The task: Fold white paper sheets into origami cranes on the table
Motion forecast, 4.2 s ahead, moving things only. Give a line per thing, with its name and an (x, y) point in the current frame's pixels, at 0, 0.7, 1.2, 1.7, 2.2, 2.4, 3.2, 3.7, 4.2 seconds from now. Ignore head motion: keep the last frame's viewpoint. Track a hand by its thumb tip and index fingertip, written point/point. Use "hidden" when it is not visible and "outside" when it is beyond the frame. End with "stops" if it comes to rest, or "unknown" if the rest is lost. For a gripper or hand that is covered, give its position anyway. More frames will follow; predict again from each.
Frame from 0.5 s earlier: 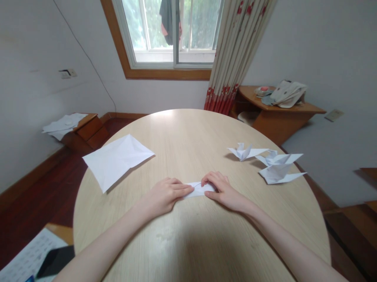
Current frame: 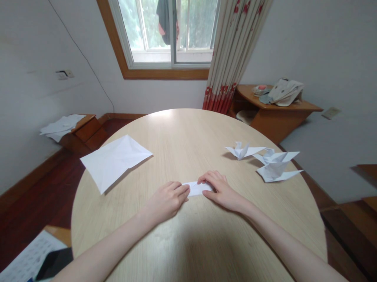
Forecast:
white folded paper (origami crane): (194, 189) (190, 190) (191, 195) (190, 197) (192, 196) (191, 197) (193, 192) stops
left hand: (188, 198)/(190, 192) (188, 193)/(189, 194) (187, 189)/(189, 190) (187, 192)/(188, 192) (190, 195)/(189, 199) (189, 194)/(188, 199) (192, 192)/(188, 191) (194, 194)/(190, 198) (192, 195)/(191, 198)
right hand: (205, 191)/(199, 187) (195, 193)/(191, 192) (195, 188)/(194, 191) (195, 192)/(192, 193) (195, 193)/(195, 198) (194, 194)/(195, 195) (195, 193)/(195, 193) (194, 198)/(190, 199) (195, 196)/(195, 202)

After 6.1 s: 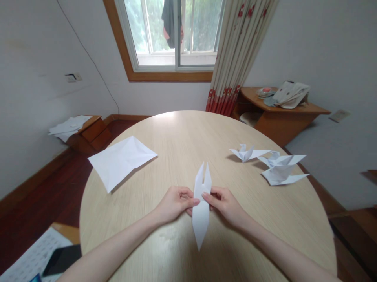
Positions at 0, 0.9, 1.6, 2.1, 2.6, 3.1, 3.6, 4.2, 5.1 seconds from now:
white folded paper (origami crane): (201, 204) (198, 195) (197, 196) (196, 196) (196, 196) stops
left hand: (203, 200)/(194, 203) (198, 190)/(192, 195) (192, 193)/(195, 192) (189, 196)/(197, 195) (192, 200)/(196, 195) (193, 192)/(194, 193) (193, 192)/(193, 194) (190, 189)/(188, 189) (192, 191)/(193, 193)
right hand: (200, 194)/(203, 202) (204, 190)/(208, 178) (201, 193)/(198, 191) (204, 194)/(195, 195) (202, 199)/(195, 196) (201, 193)/(197, 195) (201, 190)/(198, 195) (201, 188)/(199, 179) (201, 189)/(196, 190)

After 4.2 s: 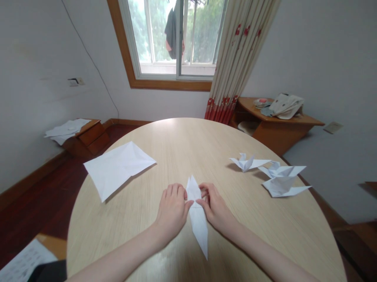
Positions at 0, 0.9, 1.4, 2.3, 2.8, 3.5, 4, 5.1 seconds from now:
white folded paper (origami crane): (196, 209) (196, 210) (197, 211) (203, 214) (201, 221) (206, 222) (205, 214) (197, 207)
left hand: (189, 199)/(187, 199) (191, 202)/(193, 204) (192, 207)/(190, 206) (193, 209)/(195, 205) (194, 213)/(199, 216) (193, 218)/(202, 221) (195, 222)/(208, 213) (186, 207)/(200, 205)
right hand: (201, 198)/(199, 189) (200, 200)/(196, 200) (200, 202)/(191, 199) (208, 200)/(200, 200) (207, 201)/(202, 207) (203, 199)/(196, 202) (214, 190)/(206, 187) (205, 194)/(203, 204)

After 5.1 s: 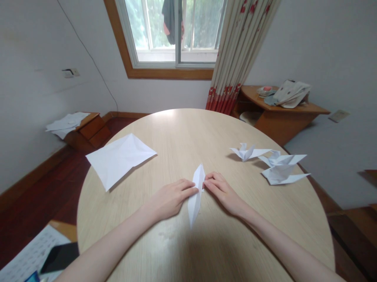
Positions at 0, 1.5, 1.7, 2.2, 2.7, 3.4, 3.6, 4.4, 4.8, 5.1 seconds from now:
white folded paper (origami crane): (197, 194) (199, 191) (197, 182) (195, 183) (195, 185) (193, 184) (193, 184) (194, 183) (196, 179) (198, 177)
left hand: (186, 194)/(200, 193) (195, 197)/(196, 191) (195, 193)/(195, 193) (194, 191)/(191, 194) (192, 190)/(189, 182) (193, 192)/(194, 181) (195, 197)/(193, 181) (197, 194)/(194, 183) (197, 194)/(195, 179) (197, 189)/(190, 179)
right hand: (205, 182)/(202, 192) (205, 191)/(202, 194) (203, 190)/(202, 195) (200, 190)/(197, 187) (202, 187)/(198, 175) (200, 190)/(189, 177) (199, 189)/(189, 178) (201, 185)/(204, 193) (203, 183)/(204, 190) (204, 183)/(205, 189)

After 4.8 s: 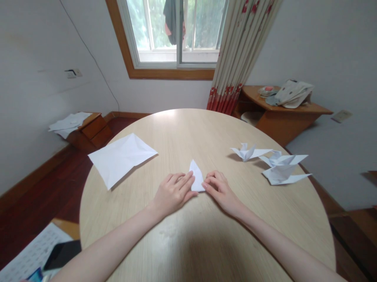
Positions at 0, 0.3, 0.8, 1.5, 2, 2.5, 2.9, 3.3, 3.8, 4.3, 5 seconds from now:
white folded paper (origami crane): (197, 179) (199, 176) (198, 179) (196, 179) (198, 178) (197, 179) (199, 183) (198, 185) (196, 192) (198, 193) (199, 193)
left hand: (198, 194)/(196, 178) (197, 189)/(191, 178) (198, 191)/(195, 192) (198, 189)/(195, 192) (197, 187)/(195, 182) (195, 188)/(193, 177) (196, 191)/(195, 178) (194, 191)/(196, 179) (194, 186)/(190, 179) (194, 186)/(191, 186) (196, 190)/(198, 195)
right hand: (203, 182)/(205, 189) (205, 182)/(206, 188) (203, 185)/(204, 185) (195, 196)/(198, 188) (199, 191)/(198, 186) (202, 191)/(200, 174) (202, 195)/(202, 174) (202, 188)/(202, 175) (200, 191)/(201, 177) (202, 190)/(201, 190) (197, 199)/(199, 199)

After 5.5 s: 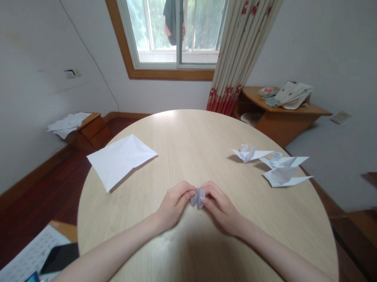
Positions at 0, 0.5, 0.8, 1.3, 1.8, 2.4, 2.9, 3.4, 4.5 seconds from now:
white folded paper (origami crane): (198, 197) (198, 192) (197, 187) (200, 192) (201, 186) (199, 178) (196, 181) (193, 184) (204, 199)
left hand: (193, 190)/(198, 198) (191, 186)/(193, 190) (190, 182)/(184, 188) (191, 193)/(184, 193) (187, 189)/(177, 191) (177, 177)/(174, 180) (176, 175)/(171, 180) (177, 177)/(178, 171) (190, 191)/(195, 193)
right hand: (202, 198)/(199, 204) (207, 189)/(210, 197) (207, 186)/(211, 193) (206, 189)/(208, 183) (208, 180)/(206, 182) (213, 176)/(211, 176) (211, 179)/(211, 185) (208, 182)/(210, 194) (204, 198)/(205, 188)

